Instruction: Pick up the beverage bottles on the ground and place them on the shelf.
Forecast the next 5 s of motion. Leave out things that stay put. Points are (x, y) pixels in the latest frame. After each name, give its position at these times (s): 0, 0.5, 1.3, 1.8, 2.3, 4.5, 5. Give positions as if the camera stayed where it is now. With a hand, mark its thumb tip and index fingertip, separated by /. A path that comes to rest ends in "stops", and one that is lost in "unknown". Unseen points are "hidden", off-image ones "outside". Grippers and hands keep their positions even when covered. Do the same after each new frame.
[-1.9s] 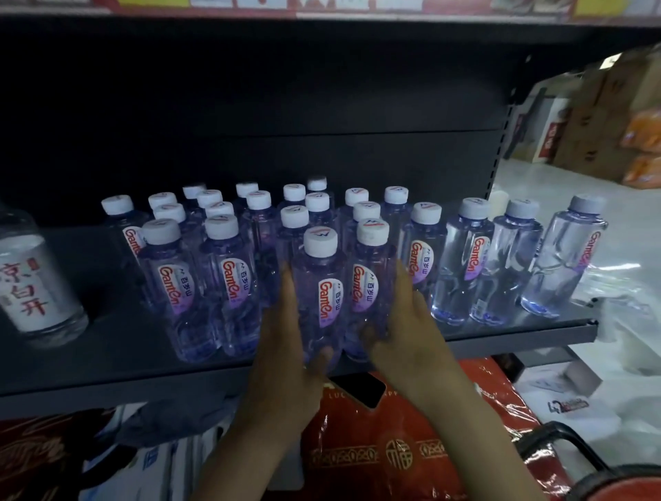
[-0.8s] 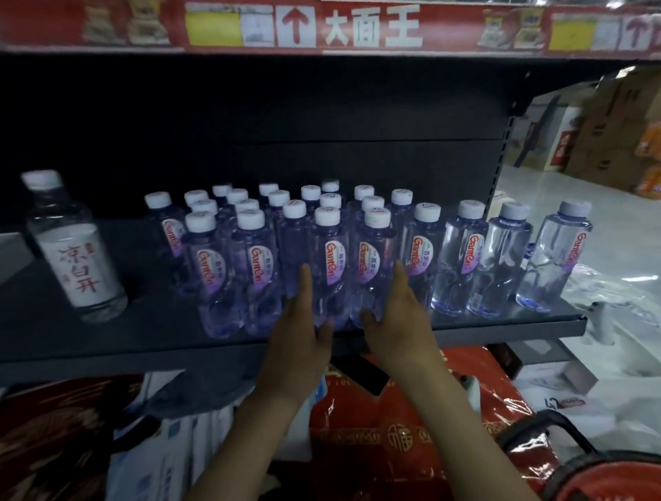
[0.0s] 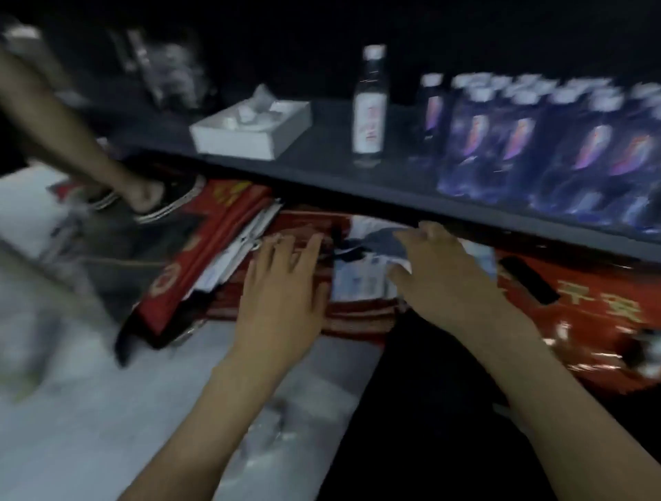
left hand: (319, 284)/(310, 242) outside outside outside outside outside outside
right hand: (391, 265)/(397, 232) (165, 480)/(168, 471) outside outside outside unknown

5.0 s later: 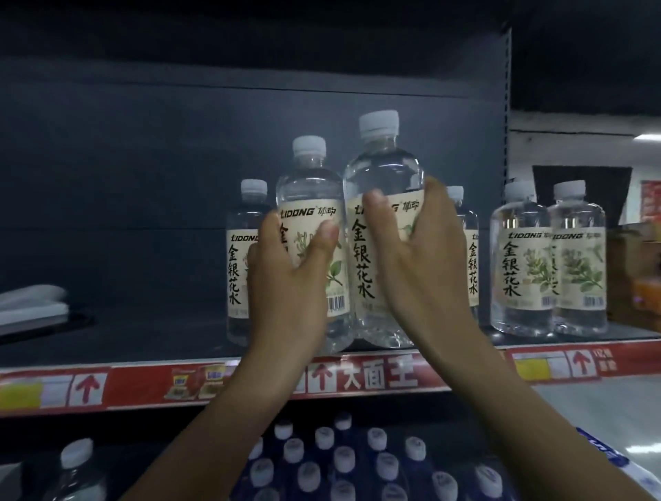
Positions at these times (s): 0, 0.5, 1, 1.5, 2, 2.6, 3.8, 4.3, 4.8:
clear honeysuckle water bottle: (313, 248) (330, 265) (334, 269) (323, 267) (320, 265) (312, 259) stops
clear honeysuckle water bottle: (384, 232) (390, 267) (398, 268) (379, 267) (381, 265) (378, 259) stops
left hand: (335, 213)/(316, 202) (346, 251)/(295, 213) (353, 309)/(287, 241) (342, 307)/(286, 247) (344, 323)/(288, 255) (331, 341)/(290, 260) unknown
right hand: (377, 186)/(384, 186) (386, 228)/(402, 221) (367, 297)/(414, 240) (375, 280)/(413, 245) (363, 311)/(414, 260) (366, 327)/(412, 271) unknown

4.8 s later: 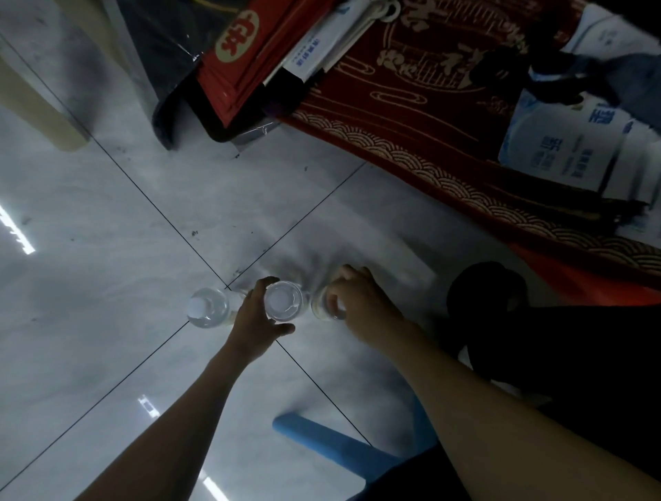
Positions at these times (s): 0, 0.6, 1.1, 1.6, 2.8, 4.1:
clear honeysuckle water bottle: (283, 302) (292, 308) (280, 291) (359, 203) hidden hidden
clear honeysuckle water bottle: (330, 302) (334, 308) (329, 279) (452, 200) hidden hidden
left hand: (294, 335)/(279, 286) (305, 337)/(297, 294) (291, 307)/(285, 281) (309, 116)/(377, 109) unknown
right hand: (357, 308)/(333, 305) (332, 340)/(333, 292) (311, 261)/(315, 243) (594, 62)/(482, 95) unknown

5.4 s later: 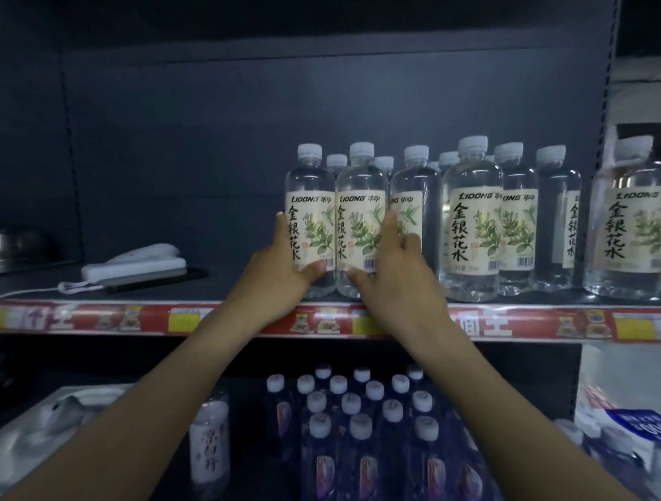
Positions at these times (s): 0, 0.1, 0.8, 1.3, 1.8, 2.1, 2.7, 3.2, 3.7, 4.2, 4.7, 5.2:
clear honeysuckle water bottle: hidden hidden hidden hidden hidden hidden hidden hidden hidden (467, 413) (588, 240) (587, 221)
left hand: (326, 260)/(301, 213) (320, 270)/(299, 216) outside unknown
right hand: (348, 269)/(395, 200) (354, 275)/(392, 209) outside unknown

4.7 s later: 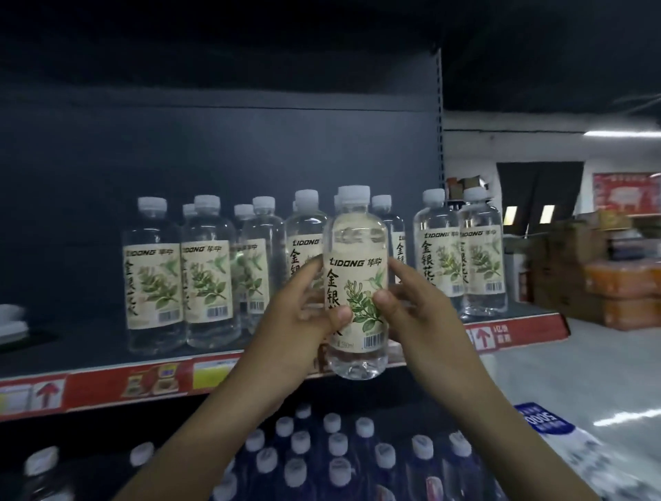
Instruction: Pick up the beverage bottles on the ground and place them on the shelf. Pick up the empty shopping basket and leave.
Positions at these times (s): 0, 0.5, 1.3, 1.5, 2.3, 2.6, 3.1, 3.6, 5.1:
clear honeysuckle water bottle: (356, 284) (373, 264) (374, 262) (366, 262) (363, 264) (363, 264) hidden hidden hidden
left hand: (348, 309)/(344, 256) (372, 279)/(358, 227) (326, 309)/(311, 241) (333, 308)/(317, 241) (320, 351)/(307, 293) (271, 487)/(258, 408) outside outside unknown
right hand: (373, 292)/(376, 260) (389, 264)/(387, 236) (373, 311)/(397, 239) (362, 309)/(389, 238) (367, 342)/(371, 293) (349, 474)/(349, 410) outside outside unknown

